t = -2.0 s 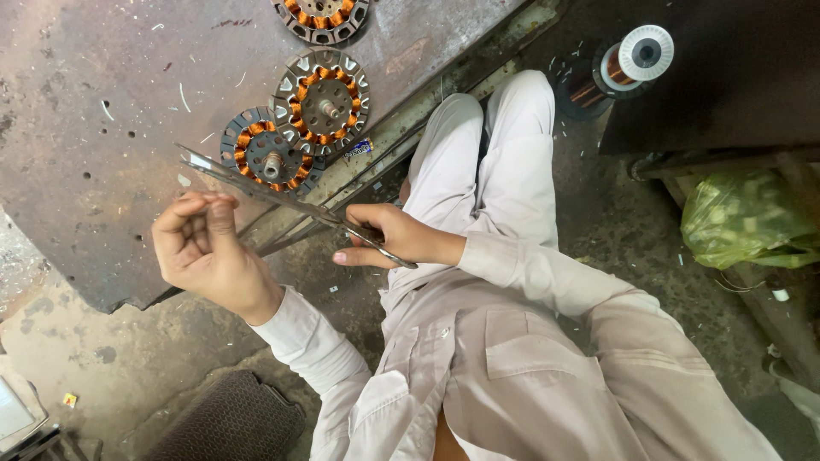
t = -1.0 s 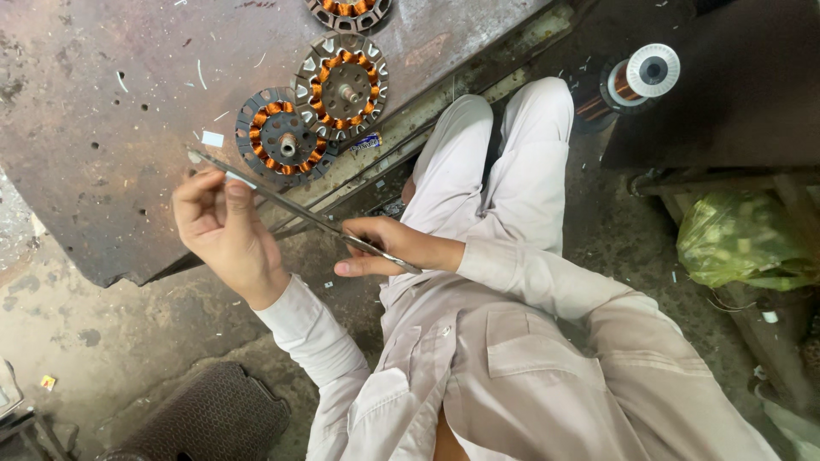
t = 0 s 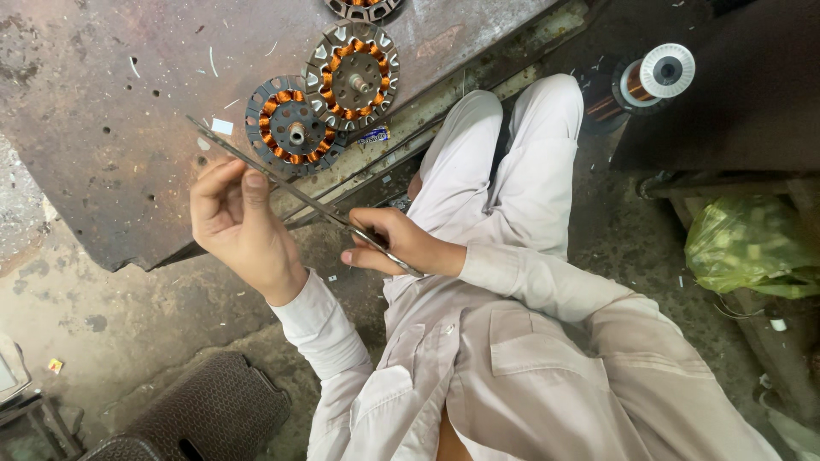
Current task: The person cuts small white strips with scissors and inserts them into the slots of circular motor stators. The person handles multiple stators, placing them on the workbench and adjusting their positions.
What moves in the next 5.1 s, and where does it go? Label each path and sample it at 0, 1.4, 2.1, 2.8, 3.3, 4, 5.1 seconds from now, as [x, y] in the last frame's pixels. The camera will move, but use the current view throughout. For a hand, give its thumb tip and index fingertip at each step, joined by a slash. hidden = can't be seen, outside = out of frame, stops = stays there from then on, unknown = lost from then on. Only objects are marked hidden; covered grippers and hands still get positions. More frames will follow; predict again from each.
large metal scissors: [323, 210] [342, 213] [468, 231] stops
small white strip: [251, 168] [214, 180] [476, 146] [479, 116] [485, 125] [389, 169] [385, 32]
left hand: [257, 174]/[238, 170] [211, 189]/[197, 184] [471, 157]/[469, 145] [467, 127]/[466, 117] [472, 137]/[474, 135] [372, 170]/[364, 164] [380, 31]/[387, 10]
right hand: [344, 263]/[375, 248] [393, 249]/[411, 239] [491, 153]/[488, 140] [498, 116]/[495, 104] [498, 126]/[499, 121] [404, 171]/[387, 151] [390, 36]/[399, 46]

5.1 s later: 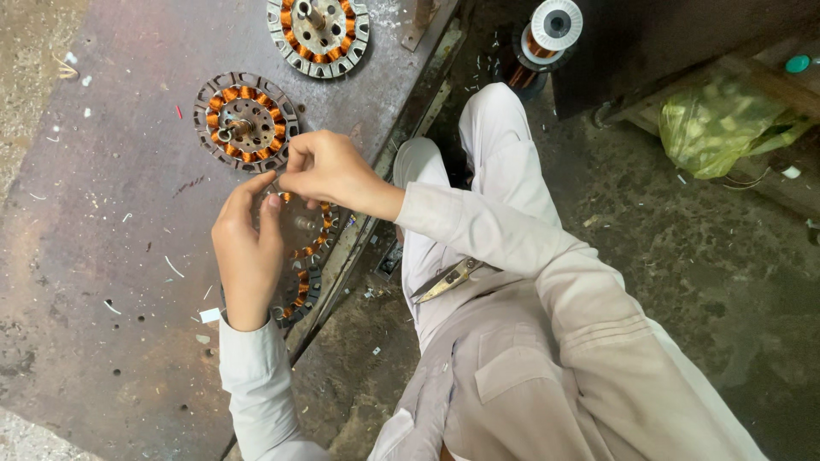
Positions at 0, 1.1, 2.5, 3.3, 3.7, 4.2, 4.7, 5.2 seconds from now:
silver stator with copper coils: [292, 228] [292, 228] [299, 234] [286, 232] [289, 243] [352, 347] outside outside
left hand: [272, 197]/[266, 176] [273, 202]/[269, 181] [282, 204]/[272, 195] [285, 203]/[267, 196] [287, 216]/[268, 204] [391, 379]/[328, 383] [428, 459]/outside outside
right hand: [284, 184]/[297, 184] [289, 190]/[294, 185] [292, 203]/[282, 190] [286, 195]/[277, 191] [294, 211]/[283, 200] [392, 429]/[335, 367] outside outside

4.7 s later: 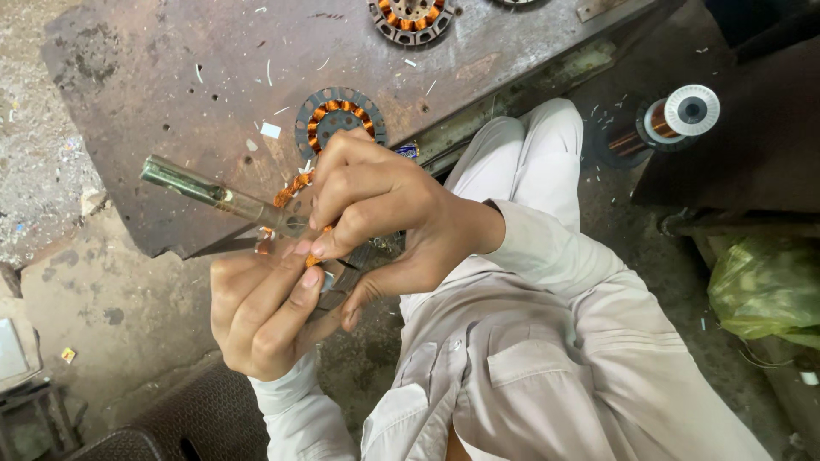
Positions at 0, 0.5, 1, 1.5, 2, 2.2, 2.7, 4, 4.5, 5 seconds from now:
silver stator with copper coils: [314, 243] [280, 292] [283, 304] [173, 174] [191, 141] [181, 138] stops
dark stator with copper coils: [340, 125] [340, 125] [340, 125] [340, 125] [340, 125] [340, 125] [348, 127] [350, 75] [346, 84] [342, 85]
left hand: [362, 291]/[315, 273] [274, 309]/[248, 298] [249, 288]/[255, 277] [149, 157]/[151, 158] [175, 123]/[159, 117] [192, 150]/[162, 140] [315, 158]/[314, 128] [325, 47]/[322, 42] [338, 81]/[320, 55] [344, 94]/[314, 59]
right hand: [359, 331]/[325, 257] [260, 322]/[263, 290] [272, 333]/[241, 293] [285, 168]/[277, 132] [269, 139]/[304, 141] [248, 78]/[292, 99] [279, 38]/[312, 63] [368, 50]/[363, 47] [379, 83]/[380, 61] [372, 90]/[381, 56]

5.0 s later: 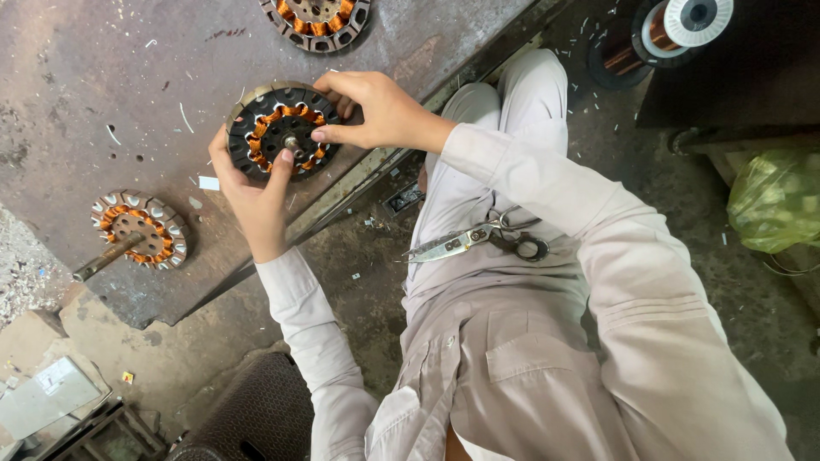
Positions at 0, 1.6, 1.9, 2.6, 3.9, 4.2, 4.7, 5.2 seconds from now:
dark stator with copper coils: [284, 132] [294, 110] stops
left hand: [288, 151]/[241, 123] [235, 187]/[200, 171] [243, 183]/[204, 174] [252, 163]/[219, 155] [251, 162]/[218, 151] [251, 159]/[218, 150] [256, 154]/[225, 146] [252, 180]/[235, 173]

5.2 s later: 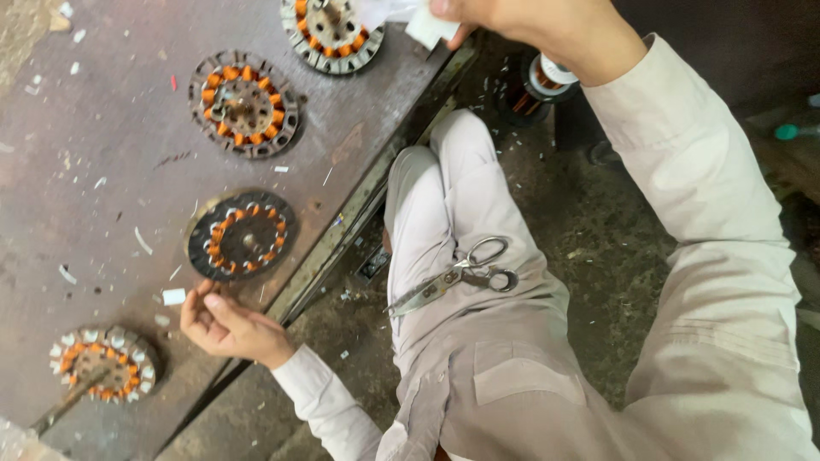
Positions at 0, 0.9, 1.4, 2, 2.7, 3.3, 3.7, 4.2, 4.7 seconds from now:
large metal scissors: [448, 278] [448, 278] [448, 278] [455, 263] [438, 258] [291, 208] [291, 201] [292, 188] [293, 195]
small white strip: hidden [187, 320] [173, 339] [189, 323] [191, 269] [203, 224] [236, 202] [244, 185] [247, 189]
left hand: [209, 296]/[190, 294] [193, 327]/[190, 324] [178, 343]/[177, 337] [192, 319]/[191, 337] [197, 265]/[164, 254] [212, 236]/[189, 223] [232, 214]/[218, 204] [245, 195]/[211, 189] [246, 200]/[216, 195]

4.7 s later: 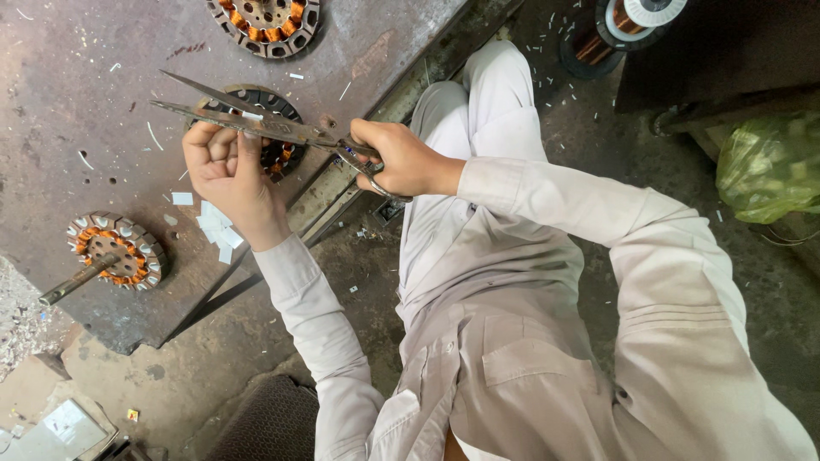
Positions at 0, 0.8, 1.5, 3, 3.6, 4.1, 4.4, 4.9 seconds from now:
large metal scissors: [305, 134] [312, 138] [337, 116] [329, 163] [332, 163] [346, 152] [356, 148] [370, 139]
small white strip: [250, 118] [255, 118] [247, 149] [252, 110] [251, 111] [249, 113] [251, 123] [255, 125]
left hand: [247, 129]/[218, 120] [252, 129]/[221, 113] [265, 145]/[243, 132] [258, 121]/[239, 108] [258, 118]/[238, 103] [250, 121]/[235, 103] [261, 122]/[240, 113] [267, 128]/[248, 113]
right hand: [358, 177]/[369, 152] [368, 179]/[376, 154] [371, 169]/[384, 149] [362, 209]/[367, 197] [368, 209]/[371, 197] [366, 200]/[372, 191] [378, 197]/[390, 189] [390, 194]/[402, 187]

